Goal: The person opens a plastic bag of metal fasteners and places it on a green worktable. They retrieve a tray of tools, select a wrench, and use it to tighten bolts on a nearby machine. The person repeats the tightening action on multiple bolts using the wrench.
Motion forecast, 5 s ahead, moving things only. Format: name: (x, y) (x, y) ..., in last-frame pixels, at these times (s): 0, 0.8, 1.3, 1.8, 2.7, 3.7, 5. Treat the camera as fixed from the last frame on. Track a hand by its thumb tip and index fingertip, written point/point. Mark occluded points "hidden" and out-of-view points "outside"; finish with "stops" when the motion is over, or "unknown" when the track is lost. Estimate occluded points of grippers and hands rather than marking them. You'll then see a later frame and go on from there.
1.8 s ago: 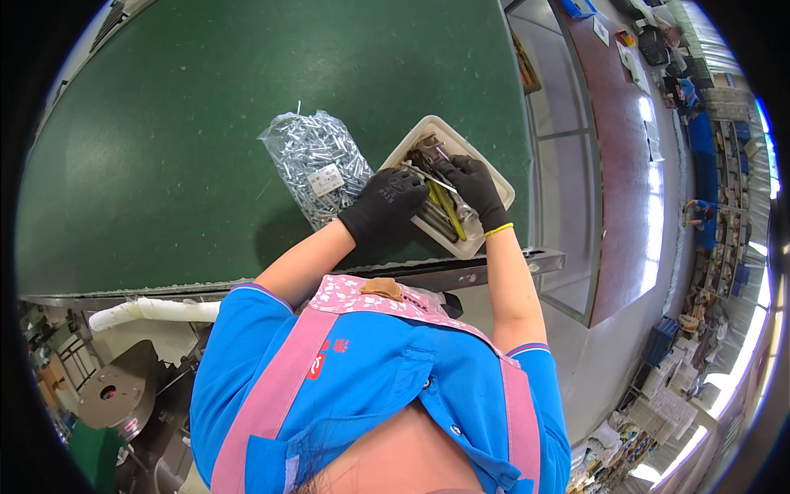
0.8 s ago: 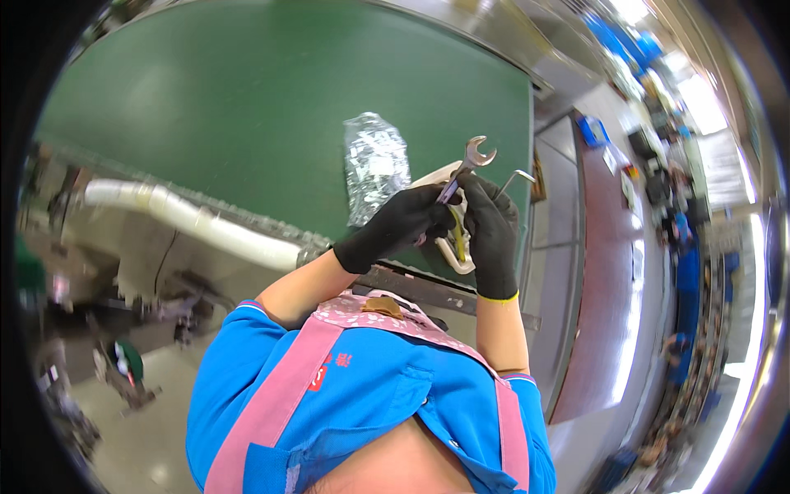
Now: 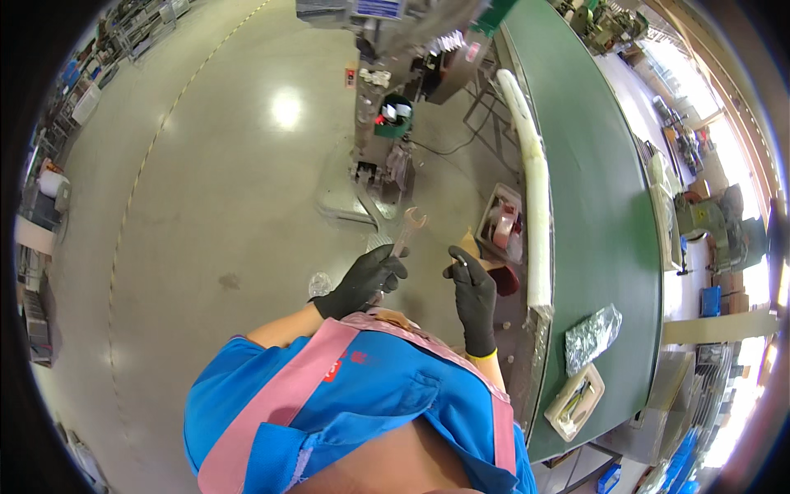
large open-end wrench: (400, 245) (262, 203) (330, 165) (356, 152) (405, 133) (431, 189) (430, 190)
L-shaped hex key: (459, 261) (400, 146) (439, 144) (430, 149) (430, 146) hidden hidden
left hand: (395, 266)/(405, 257) (260, 210)/(269, 208) (335, 177)/(340, 175) (361, 161)/(363, 160) (401, 133)/(407, 143) (447, 125)/(448, 119) (459, 92)/(462, 99)
right hand: (456, 266)/(453, 250) (400, 144)/(397, 147) (440, 131)/(436, 137) (432, 135)/(430, 142) (419, 143)/(417, 143) (437, 175)/(423, 177) (435, 182)/(424, 188)

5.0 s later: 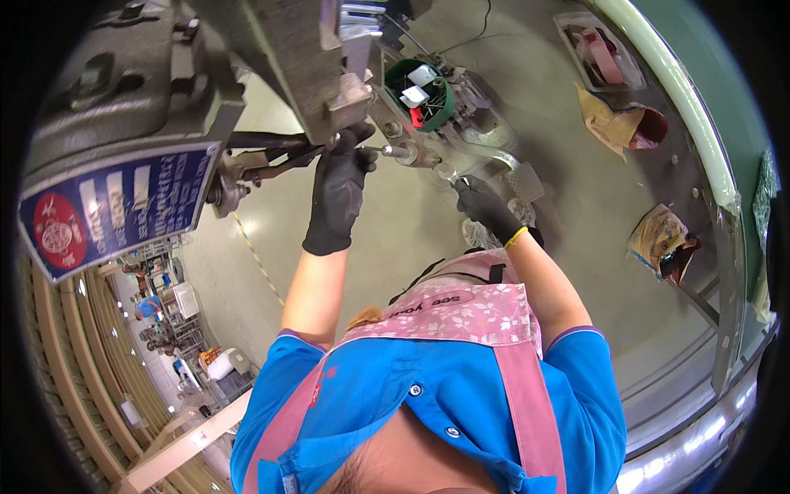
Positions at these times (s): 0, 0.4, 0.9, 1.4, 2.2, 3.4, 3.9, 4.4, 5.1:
large open-end wrench: (460, 188) (457, 177) (446, 188) (477, 200) (460, 163) (723, 220) (769, 249) stops
left hand: (345, 139)/(362, 129) (399, 185)/(408, 181) (434, 186)/(441, 181) (444, 152)/(439, 143) (444, 156)/(445, 147) (636, 218)/(628, 214) (732, 211)/(724, 205) (750, 181)/(743, 175) (746, 172)/(740, 168)
right hand: (455, 184)/(453, 194) (456, 167)/(457, 171) (448, 168)/(450, 170) (484, 180)/(483, 183) (474, 155)/(475, 156) unknown

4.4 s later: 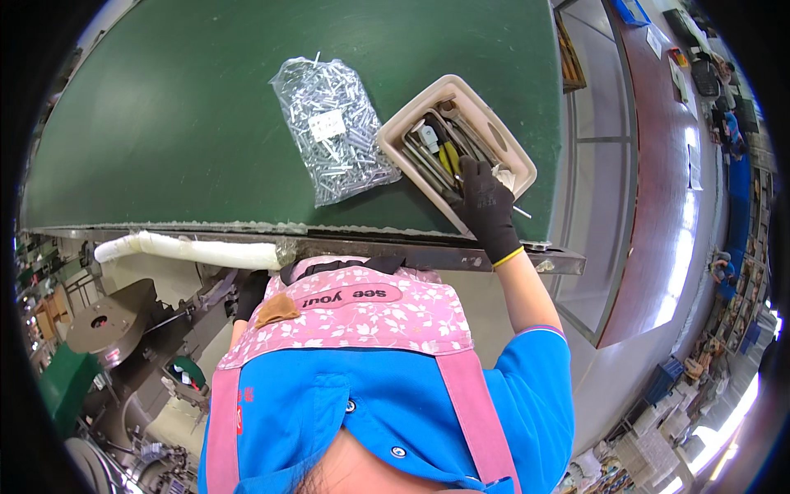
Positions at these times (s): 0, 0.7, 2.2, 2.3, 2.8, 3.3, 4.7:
smaller open-end wrench: hidden hidden hidden hidden (418, 160) (298, 282) (218, 425)
L-shaped hex key: (512, 207) (510, 180) (492, 193) (488, 199) (474, 203) (317, 298) (214, 426)
left hand: (263, 274)/(263, 269) (264, 256)/(265, 254) (262, 266)/(264, 263) (260, 266)/(262, 263) (249, 271)/(251, 268) (248, 294)/(250, 290) (214, 421)/(214, 416)
right hand: (452, 191)/(466, 170) (450, 185)/(447, 159) (435, 165)/(444, 161) (433, 171)/(440, 164) (419, 173)/(431, 170) (307, 306)/(309, 295) (216, 429)/(220, 431)

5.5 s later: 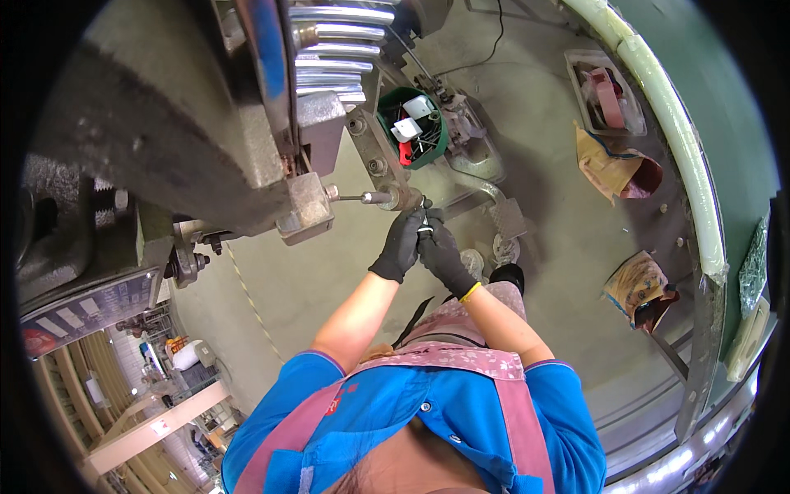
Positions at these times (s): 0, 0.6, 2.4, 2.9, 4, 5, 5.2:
smaller open-end wrench: (426, 227) (436, 231) (447, 202) (446, 196) stops
L-shaped hex key: (426, 230) (429, 214) (436, 232) (442, 191) (440, 193) (449, 187) (450, 187)
left hand: (421, 210)/(430, 205) (424, 206)/(434, 202) (428, 195)/(422, 177) (430, 196)/(420, 178) (427, 192)/(416, 173) (430, 194)/(421, 178) (431, 194)/(422, 182)
right hand: (423, 231)/(421, 222) (425, 223)/(421, 233) (439, 197)/(429, 189) (440, 185)/(429, 190) stops

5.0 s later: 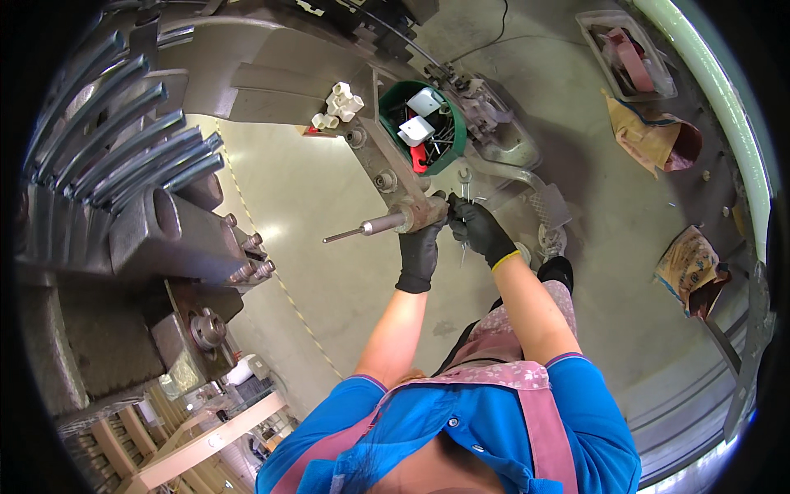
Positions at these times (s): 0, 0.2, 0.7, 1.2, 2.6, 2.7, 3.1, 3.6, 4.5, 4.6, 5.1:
smaller open-end wrench: (465, 210) (463, 210) (464, 212) (465, 208) (457, 265) (462, 261) (454, 273) (417, 289) (307, 333) (319, 356) (305, 376)
L-shaped hex key: (467, 201) (467, 201) (467, 201) (469, 200) (481, 288) (482, 295) (479, 311) (443, 321) (323, 347) (304, 350) (302, 379)
left hand: (442, 217)/(428, 197) (443, 216)/(431, 203) (439, 216)/(427, 205) (441, 216)/(429, 202) (425, 231)/(427, 218) (426, 233)/(424, 215) (387, 271)/(385, 246) (324, 365)/(332, 342) (267, 385)/(271, 363) (255, 385)/(259, 363) (230, 350)/(228, 337)
right hand: (455, 198)/(444, 211) (454, 199)/(443, 211) (453, 197)/(442, 213) (453, 202)/(446, 209) (440, 245)/(435, 252) (440, 246)/(438, 254) (424, 266)/(425, 271) (93, 96)/(116, 96) (240, 293)/(256, 284) (271, 326)/(282, 317) (273, 351)/(266, 342)

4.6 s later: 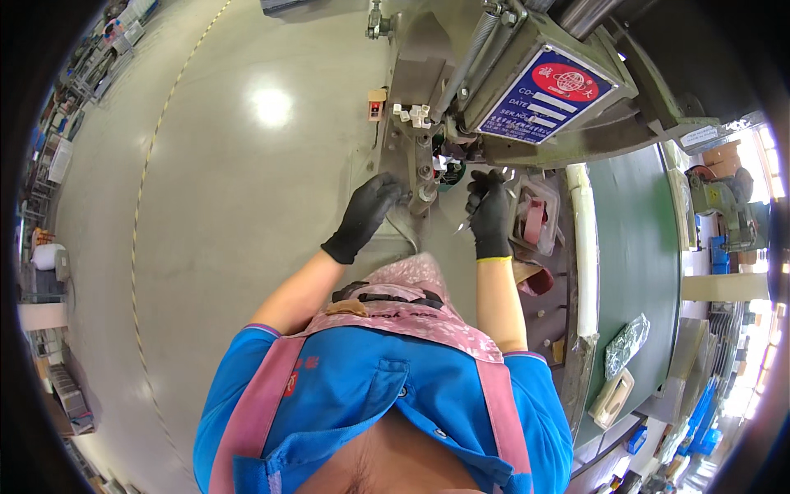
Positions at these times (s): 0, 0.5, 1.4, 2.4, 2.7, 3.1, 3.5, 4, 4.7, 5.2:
smaller open-end wrench: (485, 200) (460, 206) (463, 196) (524, 226) (522, 227) (522, 231) (501, 231) (477, 212) (476, 220) (479, 208)
L-shaped hex key: (507, 190) (488, 201) (466, 181) (516, 207) (513, 202) (511, 204) (486, 205) hidden hidden hidden
left hand: (395, 189)/(400, 180) (412, 153)/(432, 148) (430, 145)/(448, 147) (503, 233)/(518, 197) (504, 227)/(510, 193) (507, 224)/(507, 193) (483, 240)/(475, 210) (434, 232)/(431, 224) (448, 209)/(441, 209) (445, 208)/(443, 206)
right hand: (494, 172)/(475, 173) (476, 180)/(456, 174) (478, 175)/(463, 157) (518, 219)/(517, 177) (525, 207)/(505, 181) (527, 205)/(504, 192) (490, 205)/(480, 213) (466, 203)/(465, 207) (469, 212)/(464, 220) (475, 205)/(472, 207)

